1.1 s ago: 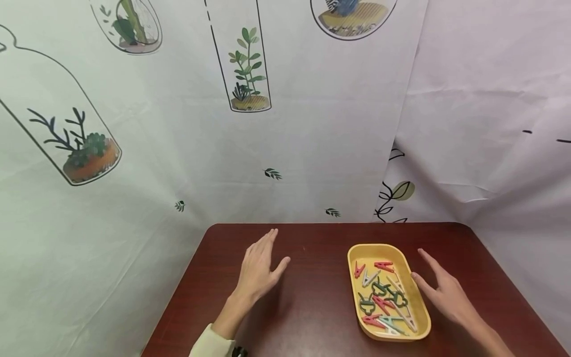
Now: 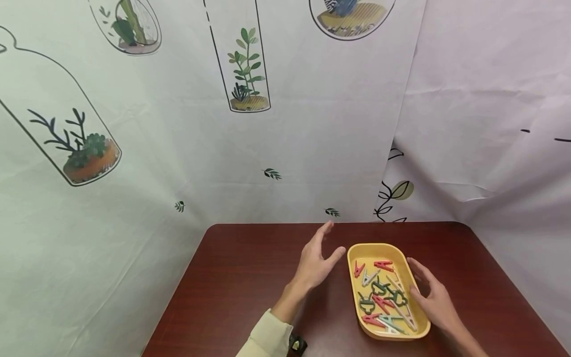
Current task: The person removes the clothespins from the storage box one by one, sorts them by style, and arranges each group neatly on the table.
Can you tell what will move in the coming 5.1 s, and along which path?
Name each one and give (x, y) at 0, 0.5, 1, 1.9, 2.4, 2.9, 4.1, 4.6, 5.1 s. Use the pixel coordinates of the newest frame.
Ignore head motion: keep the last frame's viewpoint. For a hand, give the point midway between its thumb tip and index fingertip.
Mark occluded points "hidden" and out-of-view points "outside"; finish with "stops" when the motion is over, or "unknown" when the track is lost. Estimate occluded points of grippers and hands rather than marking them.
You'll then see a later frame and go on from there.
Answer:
left hand: (336, 236) (362, 244) (384, 258) (403, 290) (404, 297) (402, 297) (404, 301) (410, 302) (410, 298)

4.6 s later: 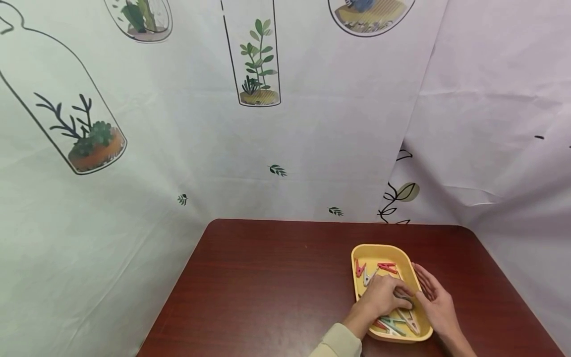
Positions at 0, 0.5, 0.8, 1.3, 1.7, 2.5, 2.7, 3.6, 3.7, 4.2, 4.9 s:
dark green plastic clip: (404, 298) (407, 299) (407, 295) (406, 284) (406, 281) (386, 259) (374, 254) (313, 249) (307, 250) (279, 261) (265, 275)
left hand: (414, 304) (415, 300) (412, 292) (408, 282) (408, 278) (381, 258) (369, 253) (306, 249) (298, 250) (270, 261) (256, 273)

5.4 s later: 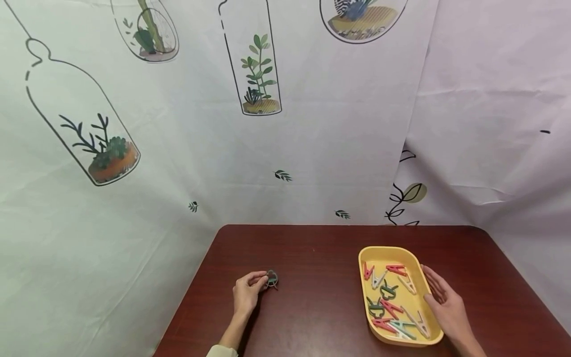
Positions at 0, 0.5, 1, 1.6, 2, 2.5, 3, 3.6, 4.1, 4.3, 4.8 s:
left hand: (263, 279) (264, 276) (264, 275) (261, 273) (259, 263) (267, 251) (289, 241) (325, 234) (356, 246) (368, 253) (381, 268)

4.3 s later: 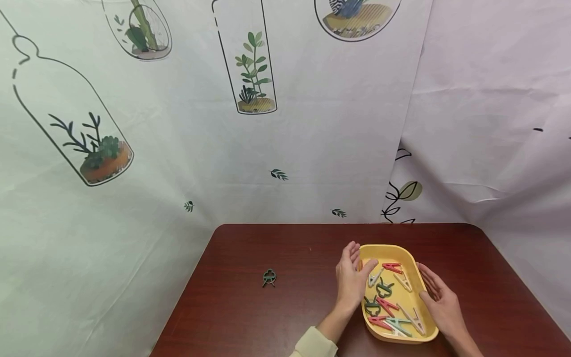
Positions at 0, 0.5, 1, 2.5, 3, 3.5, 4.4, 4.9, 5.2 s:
dark green plastic clip: (384, 289) (384, 289) hidden (394, 294) (400, 297) (406, 296) (407, 289) (407, 286) (407, 283)
left hand: (364, 252) (377, 266) (384, 271) (394, 296) (401, 302) (410, 303) (410, 296) (407, 287) (405, 283)

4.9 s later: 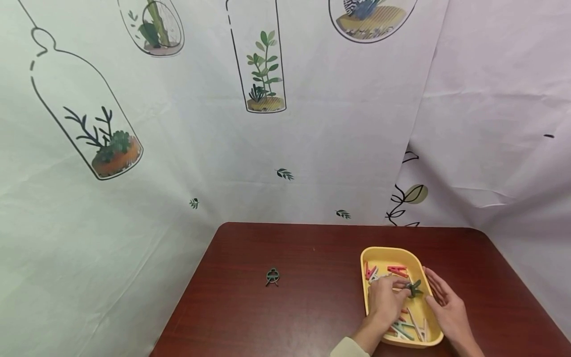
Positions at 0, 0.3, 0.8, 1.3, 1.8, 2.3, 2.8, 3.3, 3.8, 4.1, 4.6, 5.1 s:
dark green plastic clip: (412, 289) (412, 285) (412, 281) (413, 279) (410, 277) (400, 269) (378, 258) (348, 245) (326, 244) (314, 247) (290, 257) (275, 274)
left hand: (412, 289) (411, 285) (409, 282) (409, 279) (406, 275) (395, 267) (369, 255) (341, 244) (318, 241) (306, 243) (282, 253) (267, 267)

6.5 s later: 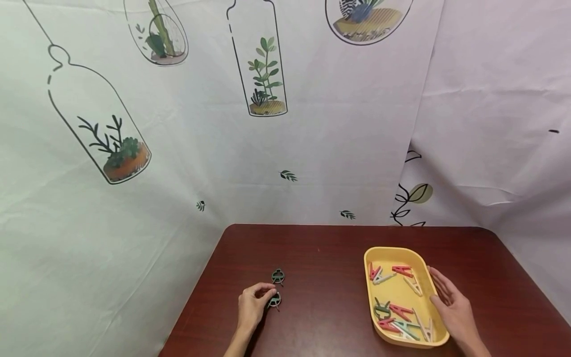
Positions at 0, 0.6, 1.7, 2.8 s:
left hand: (271, 292) (271, 294) (272, 262) (350, 261)

